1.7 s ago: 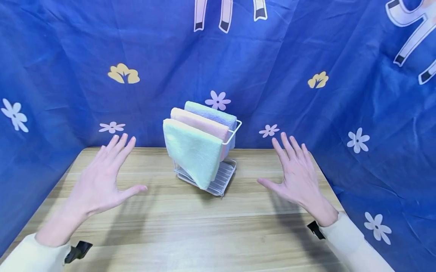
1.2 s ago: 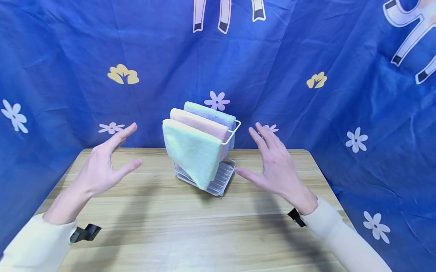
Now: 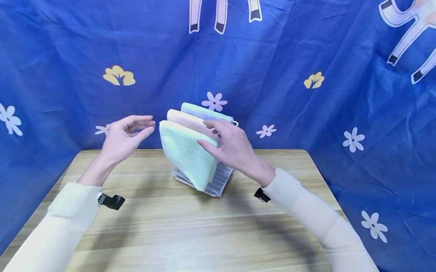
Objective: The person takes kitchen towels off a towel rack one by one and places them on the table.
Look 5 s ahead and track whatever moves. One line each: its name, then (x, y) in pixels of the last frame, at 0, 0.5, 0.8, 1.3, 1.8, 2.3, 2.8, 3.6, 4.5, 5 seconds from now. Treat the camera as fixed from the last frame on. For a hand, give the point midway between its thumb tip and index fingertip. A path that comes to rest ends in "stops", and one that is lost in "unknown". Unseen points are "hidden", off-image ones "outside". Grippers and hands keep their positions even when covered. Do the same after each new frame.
light green towel: (191, 153) (191, 153) (191, 153) (191, 153) (191, 153) (191, 152) (193, 147) (200, 141) (210, 135) (218, 131)
right hand: (189, 133) (183, 134) (181, 135) (179, 138) (179, 135) (180, 133) (184, 126) (194, 117) (212, 109) (223, 106)

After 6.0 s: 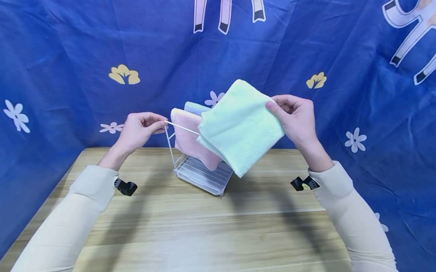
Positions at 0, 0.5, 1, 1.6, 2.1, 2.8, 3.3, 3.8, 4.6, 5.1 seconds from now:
light green towel: (241, 127) (259, 128) (276, 132) (286, 148) (280, 160) (270, 175) (269, 185) (268, 186) (268, 182) (267, 181)
right hand: (256, 102) (276, 98) (285, 107) (286, 123) (276, 138) (262, 156) (262, 165) (261, 168) (259, 159) (256, 158)

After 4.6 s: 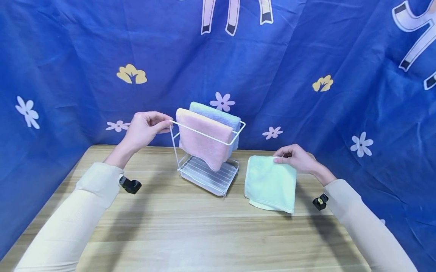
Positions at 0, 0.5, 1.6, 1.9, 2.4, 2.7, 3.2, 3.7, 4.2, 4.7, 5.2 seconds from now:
light green towel: (271, 184) (270, 183) (270, 183) (270, 183) (265, 178) stops
right hand: (263, 161) (260, 160) (260, 163) (259, 163) (251, 158) (251, 156) (256, 157) (259, 155) (261, 148) (256, 139) (250, 129)

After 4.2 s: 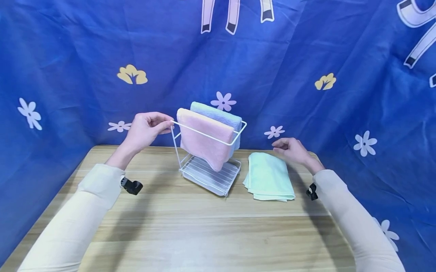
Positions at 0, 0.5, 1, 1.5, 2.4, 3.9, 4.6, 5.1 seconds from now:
right hand: (262, 148) (257, 139) (252, 129) (242, 121) (213, 121) (199, 123) stops

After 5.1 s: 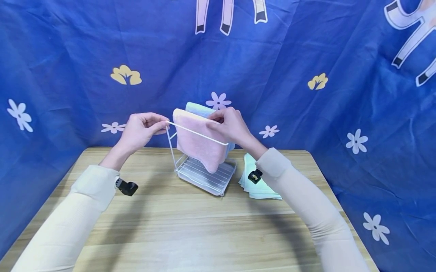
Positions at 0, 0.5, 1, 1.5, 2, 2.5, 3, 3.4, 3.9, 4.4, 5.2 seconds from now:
pink towel: (202, 139) (202, 138) (206, 132) (211, 124) (217, 115) (225, 106) (238, 103) (252, 106) (264, 112) (277, 119) (279, 156)
right hand: (195, 122) (196, 119) (203, 110) (213, 101) (225, 92) (237, 85) (250, 80) (262, 78) (277, 83) (291, 91) (283, 134)

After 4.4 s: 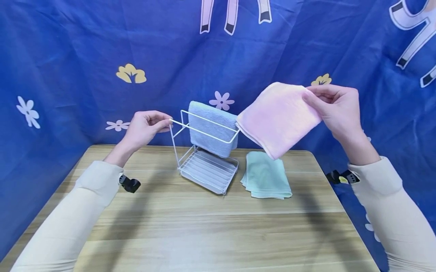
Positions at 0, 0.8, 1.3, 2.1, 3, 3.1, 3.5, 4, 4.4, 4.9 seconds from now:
pink towel: (279, 119) (281, 156) (264, 175) (232, 201) (197, 224) (194, 226) (183, 235) (181, 242) (189, 236) (189, 236)
right hand: (294, 90) (285, 134) (264, 155) (227, 182) (190, 206) (185, 209) (175, 220) (179, 219) (187, 208) (189, 208)

